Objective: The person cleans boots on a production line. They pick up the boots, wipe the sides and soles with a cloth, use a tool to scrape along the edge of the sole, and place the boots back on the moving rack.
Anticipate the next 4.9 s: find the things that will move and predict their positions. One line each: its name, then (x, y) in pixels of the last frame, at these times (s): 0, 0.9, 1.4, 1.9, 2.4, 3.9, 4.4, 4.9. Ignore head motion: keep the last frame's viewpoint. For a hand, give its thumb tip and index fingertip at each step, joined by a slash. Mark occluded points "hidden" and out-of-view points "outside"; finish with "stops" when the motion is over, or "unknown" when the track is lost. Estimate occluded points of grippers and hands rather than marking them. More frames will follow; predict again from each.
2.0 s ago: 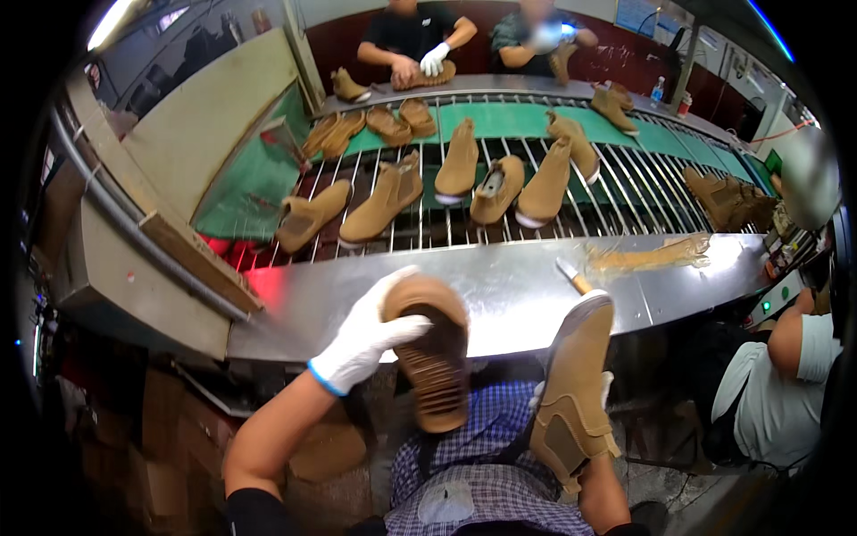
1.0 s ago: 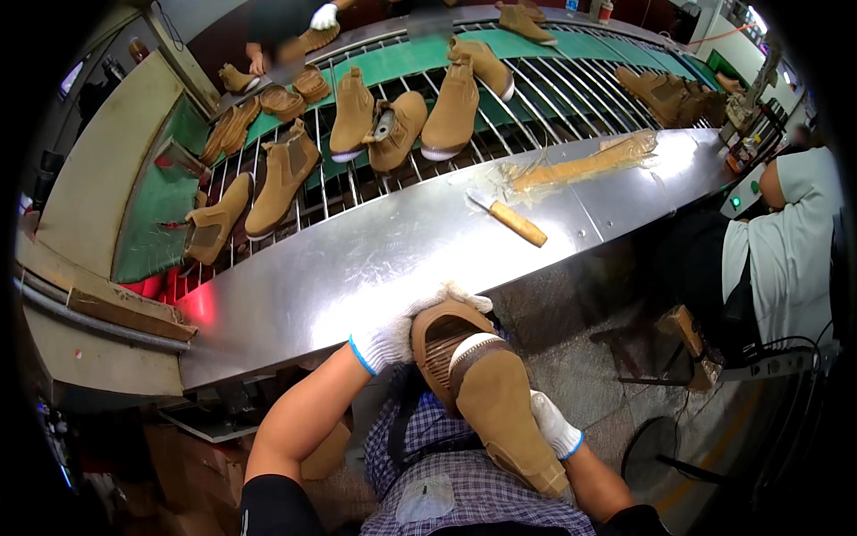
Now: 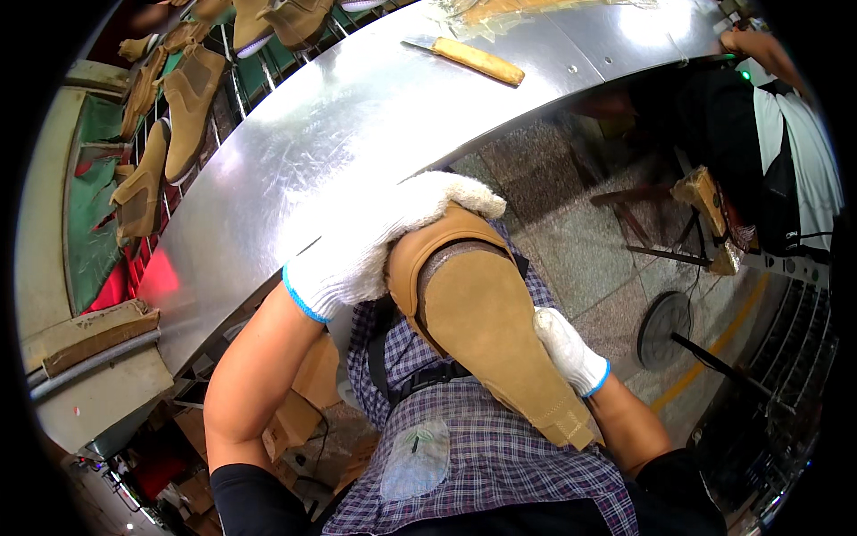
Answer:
tan suede boot upper: (498, 335) (497, 327) (336, 292) (317, 325) (372, 316) (138, 249) (144, 271) (121, 243)
brown rubber sole: (422, 255) (444, 258) (266, 194) (287, 227) (312, 194) (149, 176) (280, 84) (116, 176)
left hand: (436, 194)/(487, 201) (444, 199)/(489, 207) (222, 171)/(274, 157) (245, 228)/(271, 200) (250, 187)/(301, 162) (169, 307)/(129, 228) (184, 346)/(122, 246) (192, 308)/(129, 215)
right hand: (525, 314)/(494, 326) (527, 303)/(498, 314) (372, 266)/(363, 275) (340, 257)/(352, 215) (290, 249)/(291, 186) (194, 295)/(154, 87) outside (69, 276)/(97, 125)

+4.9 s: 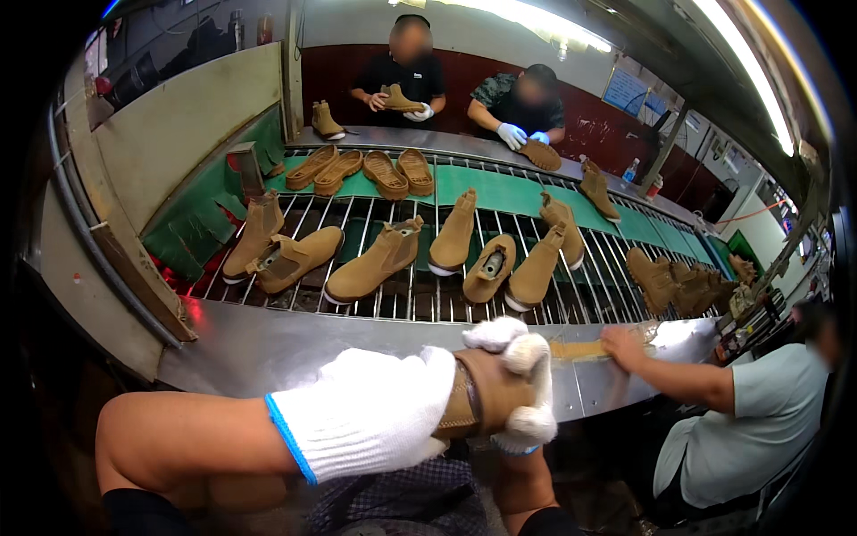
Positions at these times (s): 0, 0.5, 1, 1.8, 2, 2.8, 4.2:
tan suede boot upper: (453, 399) (490, 414) (459, 446) (449, 487) (438, 485) (427, 489) (408, 485)
brown rubber sole: (495, 389) (502, 408) (517, 438) (482, 467) (473, 469) (461, 472) (445, 480)
left hand: (437, 445)/(421, 368) (436, 444)/(431, 386) (439, 491)/(457, 423) (446, 534)/(458, 528) outside outside outside
right hand: (521, 429)/(507, 362) (498, 433)/(505, 406) (498, 487)/(526, 426) (499, 521)/(520, 480) (490, 533)/(509, 494) (460, 531)/(475, 513) (445, 451)/(439, 457)

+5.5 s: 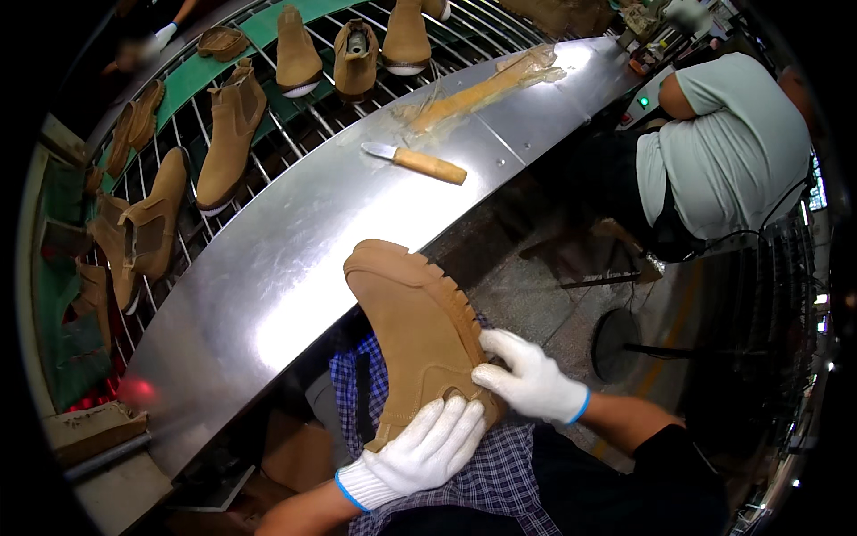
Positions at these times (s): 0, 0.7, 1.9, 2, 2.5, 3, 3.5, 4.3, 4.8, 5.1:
tan suede boot upper: (418, 351) (420, 359) (234, 338) (232, 339) (239, 335) (247, 339) (242, 338) (230, 334) (222, 335) (161, 338)
brown rubber sole: (449, 295) (437, 297) (185, 332) (184, 332) (189, 314) (190, 297) (193, 281) (203, 259) (177, 326) (96, 309)
wooden-handled knife: (419, 163) (419, 163) (257, 349) (258, 352) (261, 288) (247, 295) (244, 265) (279, 249) (355, 207) (355, 207)
left hand: (465, 438)/(474, 420) (460, 444)/(472, 426) (263, 379)/(177, 354) (260, 379)/(177, 356) (249, 377)/(211, 361) (221, 343)/(190, 314) (211, 348)/(188, 320) (235, 296)/(183, 251) (232, 375)/(200, 380) (126, 358)/(95, 352)
right hand: (475, 374)/(475, 342) (435, 331)/(468, 321) (251, 386)/(265, 367) (250, 393)/(265, 377) (252, 315)/(275, 295) (249, 320)/(272, 299) (257, 276)/(261, 244) (300, 256)/(313, 236) (255, 266)/(225, 211) (214, 308)/(195, 252)

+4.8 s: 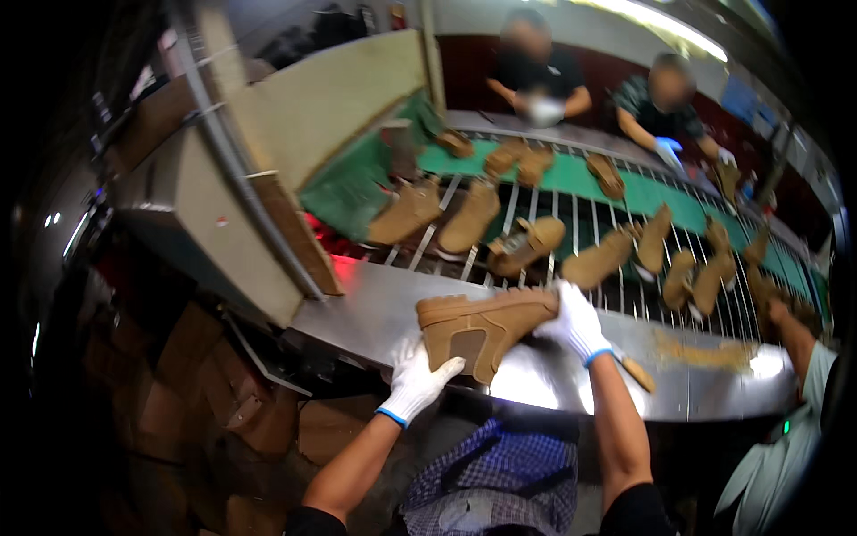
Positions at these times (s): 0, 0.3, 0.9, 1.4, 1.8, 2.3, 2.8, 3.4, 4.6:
tan suede boot upper: (479, 338) (485, 301) (596, 323) (570, 409) (562, 418) (736, 315) stops
brown rubber sole: (482, 306) (511, 256) (645, 292) (621, 389) (605, 429) (748, 341) (737, 340) (737, 340) hidden
left hand: (460, 359)/(424, 333) (484, 288)/(450, 252) (608, 356)/(610, 301) (589, 470)/(618, 453) (546, 486)/(558, 477) (449, 361)/(444, 336) (439, 301)/(430, 290) (461, 260)/(454, 252) (455, 279)/(451, 267)
right hand: (541, 333)/(557, 290) (530, 330)/(540, 294) (634, 322)/(644, 292) (626, 438)/(629, 414) (581, 464)/(559, 453) (734, 349)/(722, 343) (623, 366)/(630, 362) (624, 369)/(630, 364) (504, 166)/(511, 159)

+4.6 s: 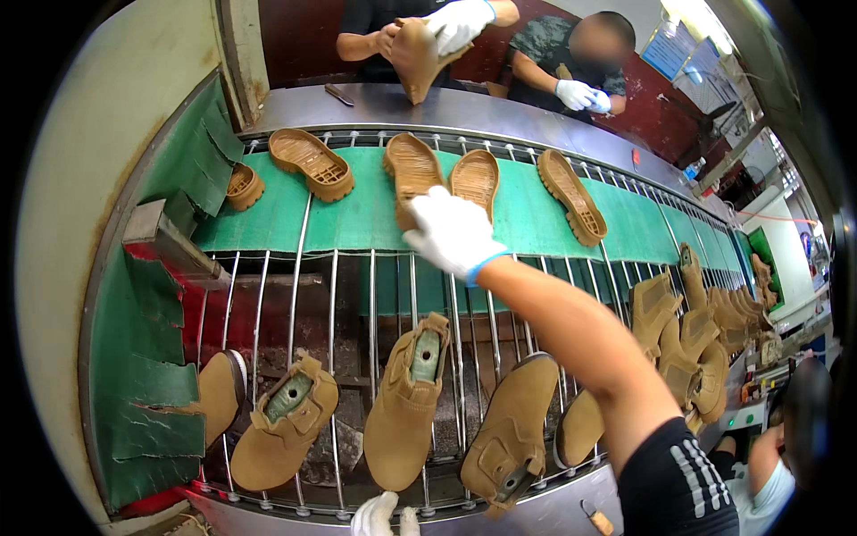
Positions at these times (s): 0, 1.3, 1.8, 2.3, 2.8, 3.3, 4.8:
brown rubber sole: (311, 163) (311, 163) (311, 163) (311, 163) (336, 200) (309, 289) outside
brown rubber sole: hidden (209, 191) (209, 191) (209, 191) (290, 255) (284, 281) outside
brown rubber sole: (415, 178) (479, 202) stops
brown rubber sole: (474, 185) (570, 201) stops
left hand: (408, 509)/(394, 497) (314, 511)/(299, 503) (311, 512)/(299, 505) (299, 502)/(290, 496) (298, 496)/(293, 493) (286, 488)/(279, 485) outside/(329, 532)
right hand: (416, 232)/(428, 212) (182, 251)/(175, 240) (194, 226)/(194, 214) (327, 233)/(305, 214) (361, 265)/(337, 260) (359, 384)/(345, 361) (626, 442)/(642, 426)

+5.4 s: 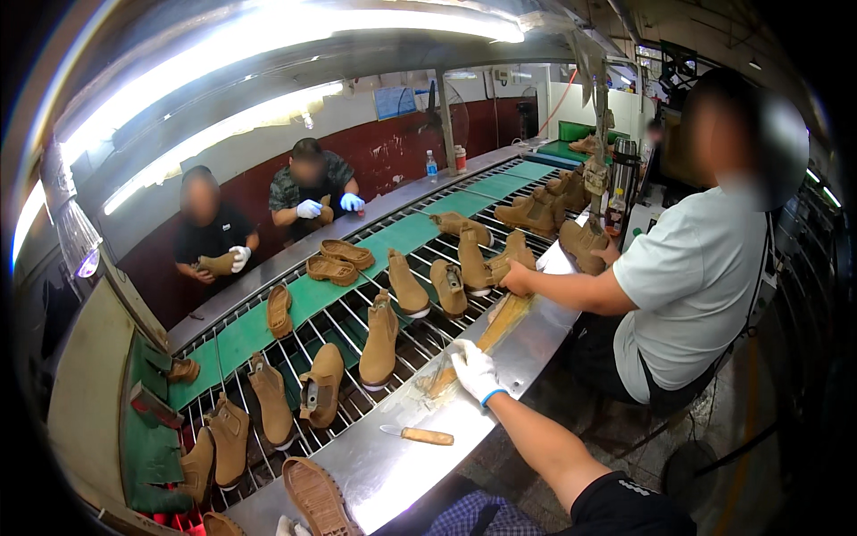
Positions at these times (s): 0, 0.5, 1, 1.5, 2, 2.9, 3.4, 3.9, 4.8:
tan suede boot upper: (449, 288) (449, 288) (462, 296) (470, 365) (493, 371) (493, 371) (493, 371) (493, 371) (509, 394)
tan suede boot upper: (379, 340) (379, 340) (379, 340) (379, 340) (402, 327) (289, 505) outside (241, 530) (241, 530)
brown rubber sole: (319, 497) (319, 497) (319, 497) (319, 497) (319, 497) (319, 497) (319, 497) (319, 497) outside
left hand: (297, 525)/(284, 519) (300, 532)/(286, 526) outside/(294, 531) (298, 532)/(286, 526) (303, 531)/(291, 524) (324, 532)/(299, 503) (246, 513)/(239, 500) (297, 516)/(270, 494) (305, 529)/(294, 496)
right hand: (455, 355)/(458, 342) (454, 307)/(477, 286) (475, 297)/(482, 294) (479, 365)/(485, 325) (404, 316)/(408, 284) (303, 434)/(318, 438) outside (500, 385)/(513, 347) (553, 380)/(517, 381)

